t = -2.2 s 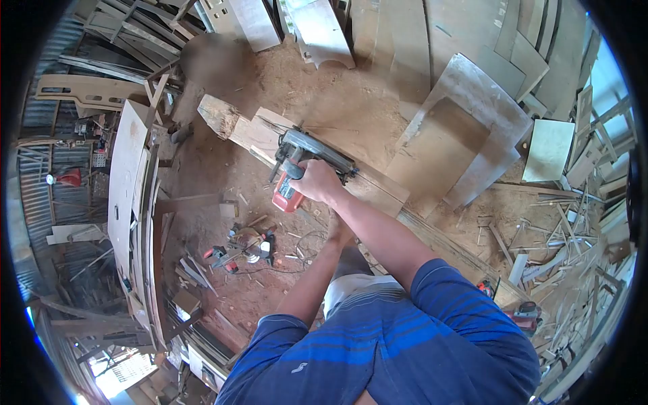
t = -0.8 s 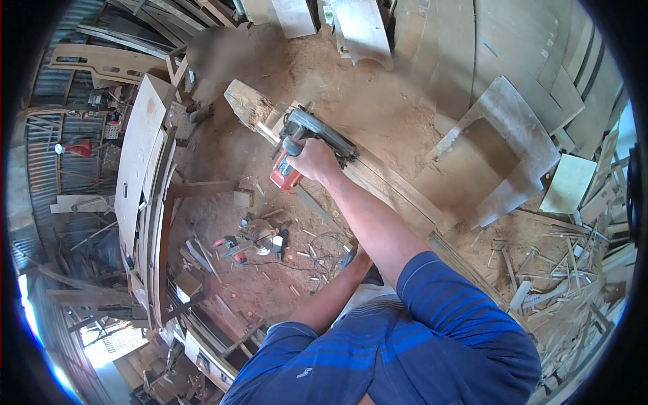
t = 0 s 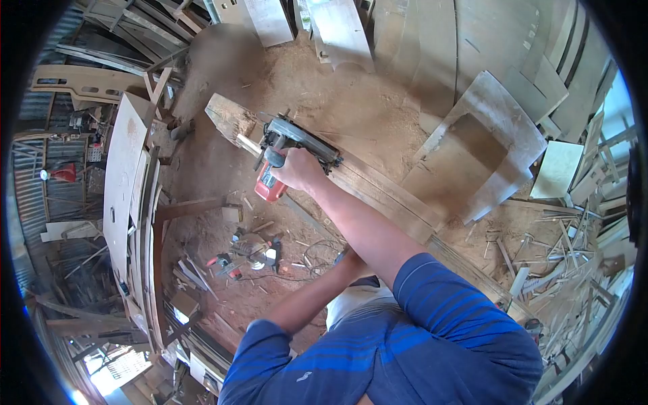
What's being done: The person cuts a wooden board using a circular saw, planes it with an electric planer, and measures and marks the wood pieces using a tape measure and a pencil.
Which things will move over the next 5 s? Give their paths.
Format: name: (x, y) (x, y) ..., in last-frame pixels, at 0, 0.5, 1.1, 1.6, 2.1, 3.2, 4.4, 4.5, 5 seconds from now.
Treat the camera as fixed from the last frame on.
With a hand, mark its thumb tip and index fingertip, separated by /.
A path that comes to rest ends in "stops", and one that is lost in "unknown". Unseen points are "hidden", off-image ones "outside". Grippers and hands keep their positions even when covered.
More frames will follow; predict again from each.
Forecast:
red and grey circular saw: (289, 152) (293, 157) (314, 171) (302, 163) (294, 152) (281, 149) (272, 226) (247, 206) (208, 108)
wooden board: (352, 179) (355, 179) (380, 196) (368, 192) (359, 188) (395, 181) stops
left hand: (392, 257)/(395, 227) (411, 226)/(428, 201) (445, 249)/(459, 224) (447, 259)/(461, 226) (444, 261)/(461, 227) (330, 273)/(333, 263) (229, 204)/(237, 219) (199, 188)/(212, 206) (172, 123)/(179, 118)
right hand: (274, 172)/(276, 156) (280, 177)/(282, 164) (304, 194)/(310, 184) (292, 186)/(298, 177) (278, 172)/(286, 168) (269, 186)/(277, 171) (253, 280)/(258, 260) (230, 256)/(231, 236) (194, 135)/(190, 127)

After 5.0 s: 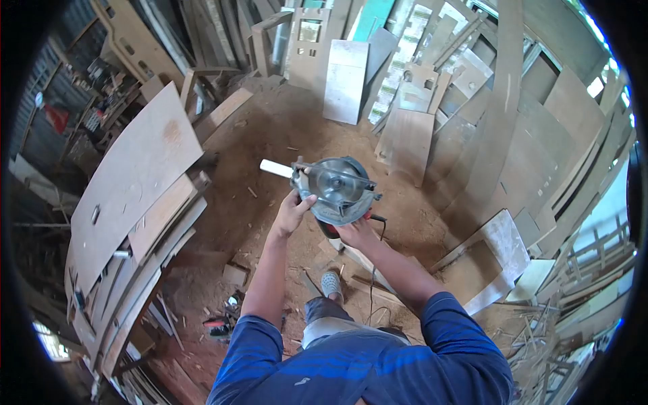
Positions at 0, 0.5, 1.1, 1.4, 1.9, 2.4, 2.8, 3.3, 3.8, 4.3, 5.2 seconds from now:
wooden board: (415, 269) (415, 269) (415, 269) (422, 307) (426, 305) (416, 308) (425, 315) (434, 320) (439, 326) (443, 328) (436, 319)
maroon electric planer: (509, 393) (509, 393) (509, 393) (509, 393) (509, 393) (509, 393) (509, 393) (509, 393) (508, 392) (513, 389) (490, 364)
left hand: (314, 197)/(314, 191) (308, 195)/(310, 187) (309, 196)/(309, 193) (315, 202)/(295, 197) (424, 289)/(427, 274) (439, 329)/(453, 309) (442, 333)/(453, 310) (462, 352)/(473, 332) (468, 366)/(486, 353) (467, 351)/(480, 341) (441, 326)/(436, 310)
right hand: (332, 222)/(325, 209) (336, 218)/(328, 205) (395, 270)/(404, 252) (436, 322)/(455, 296) (457, 328)/(473, 309) (461, 344)/(466, 332) (473, 357)/(479, 349) (512, 393)/(511, 402) (517, 390)/(515, 390) (524, 392)/(519, 392) (506, 371)/(501, 371)

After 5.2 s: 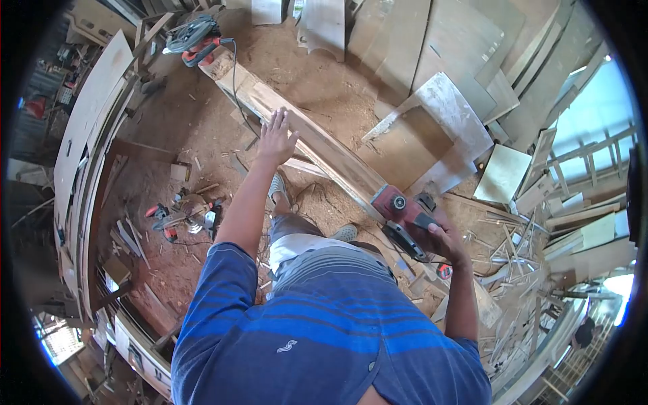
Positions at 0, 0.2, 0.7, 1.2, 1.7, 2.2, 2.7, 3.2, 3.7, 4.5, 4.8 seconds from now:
wooden board: (319, 150) (316, 144) (309, 139) (295, 125) (324, 153) (326, 161) (310, 149) (301, 138) (298, 132) (251, 90) (249, 88)
maroon electric planer: (407, 219) (401, 210) (360, 176) (322, 143) (306, 131) (285, 115) (267, 101) (258, 93) (246, 84) (228, 64) (273, 73)
left hand: (296, 133)/(285, 111) (290, 133)/(284, 112) (281, 135)/(283, 111) (274, 145)/(274, 131) (374, 196)/(381, 188) (380, 209)/(386, 198) (388, 193)/(396, 181) (387, 180)/(395, 168) (367, 205)/(390, 193) (321, 199)/(336, 192) (283, 158)/(286, 150)
right hand: (431, 226)/(425, 230) (421, 213)/(416, 218) (376, 174)/(376, 183) (328, 128)/(334, 143) (311, 115)/(317, 129) (288, 99)/(297, 113) (266, 83)/(276, 97) (255, 74)/(266, 89) (243, 66)/(255, 80) (222, 47)/(233, 59) (273, 66)/(288, 70)

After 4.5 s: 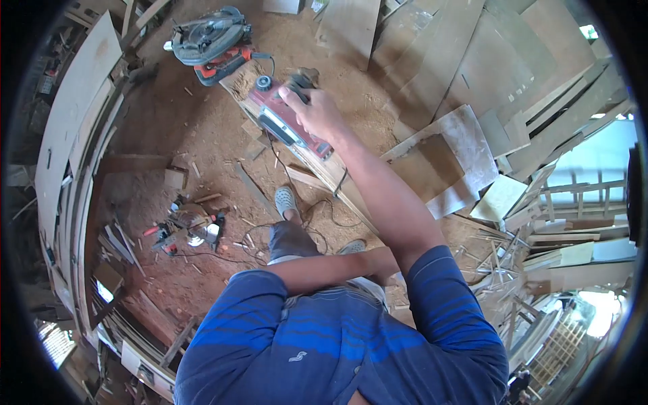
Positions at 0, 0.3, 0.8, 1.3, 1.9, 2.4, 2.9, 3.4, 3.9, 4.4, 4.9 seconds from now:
wooden board: (334, 177) (338, 182) (387, 225) (398, 205) (418, 237) (417, 248) (406, 243) (397, 236) (383, 220) (386, 233) (391, 243)
maroon electric planer: (286, 114) (367, 163) (473, 284) (466, 290) (472, 290) (466, 296) (457, 304) (445, 290) (421, 260) (401, 234) (385, 220)
left hand: (389, 284)/(399, 273) (348, 236)/(350, 226) (380, 219)/(399, 201) (406, 229)/(401, 196) (426, 265)/(427, 233) (418, 276)/(431, 249) (390, 216)/(368, 188) (384, 213)/(365, 186) (369, 207)/(361, 184) (379, 257)/(379, 254) (406, 279)/(422, 265)
right hand: (285, 94)/(293, 106) (383, 170)/(387, 163) (479, 295)/(478, 290) (473, 302)/(472, 294) (477, 302)/(476, 296) (471, 311)/(473, 303) (461, 318)/(464, 310) (452, 302)/(452, 294) (428, 266)/(429, 253) (406, 236)/(406, 225) (390, 220)/(391, 212)

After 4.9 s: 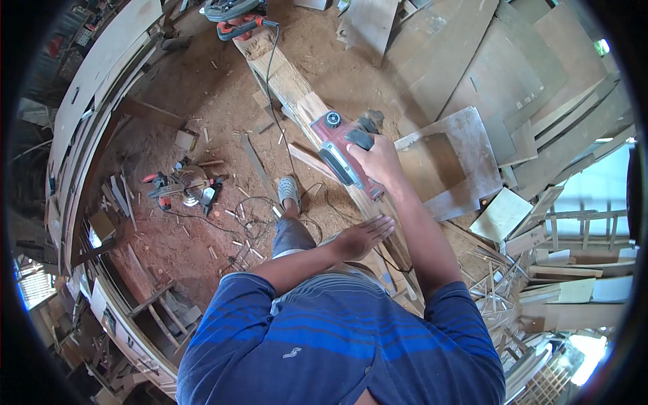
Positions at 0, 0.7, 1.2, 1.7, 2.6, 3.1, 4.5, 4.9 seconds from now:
wooden board: (359, 194) (340, 156) (349, 168) (368, 174) (391, 186) (394, 197) (376, 204) (380, 207)
maroon electric planer: (346, 150) (307, 91) (346, 93) (464, 261) (448, 305) (448, 303) (453, 328) (451, 329)
left hand: (373, 243)/(393, 228) (370, 238)/(388, 227) (369, 235)/(390, 224) (383, 234)/(408, 218) (394, 229)/(419, 204) (393, 235)/(423, 216) (391, 246)/(407, 234) (395, 242)/(412, 234)
right hand: (350, 147)/(356, 146) (301, 78)/(311, 82) (367, 106)/(370, 109) (480, 279)/(471, 286) (458, 320)/(449, 324) (458, 317)/(450, 320) (474, 335)/(469, 331) (467, 334)/(462, 341)

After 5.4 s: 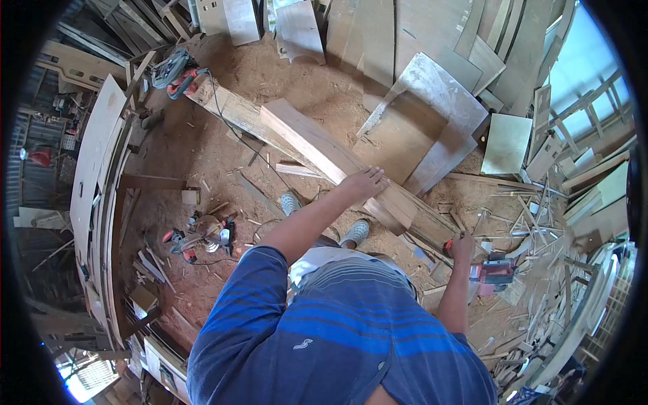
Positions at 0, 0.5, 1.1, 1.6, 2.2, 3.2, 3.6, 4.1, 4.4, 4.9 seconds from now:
wooden board: (336, 162) (335, 162) (332, 168) (330, 168) (328, 167) (324, 161) (328, 166) (309, 150) (293, 141) (271, 129)
red and black tape measure: (449, 248) (449, 248) (449, 248) (449, 248) (449, 248) (370, 213) (296, 217) (290, 224) (280, 218) (291, 193)
dark pencil: (463, 235) (467, 234) (471, 236) (476, 229) (472, 232) (419, 218) (389, 210) (363, 184) (347, 170) hidden
left hand: (371, 191)/(386, 179) (363, 195)/(385, 180) (365, 201)/(380, 186) (364, 202)/(380, 186) (364, 202)/(379, 187) (367, 213)/(376, 204) (301, 207)/(305, 203) (292, 215)/(295, 212) (284, 210)/(287, 206) (282, 197)/(288, 180)
right hand: (458, 236)/(461, 235) (461, 233)/(465, 234) (465, 234)/(469, 236) (471, 230)/(473, 226) (470, 237)/(469, 230) (353, 230)/(371, 198) (375, 235)/(395, 199) (358, 208)/(370, 174) (339, 194)/(353, 159) (278, 193)/(284, 183)

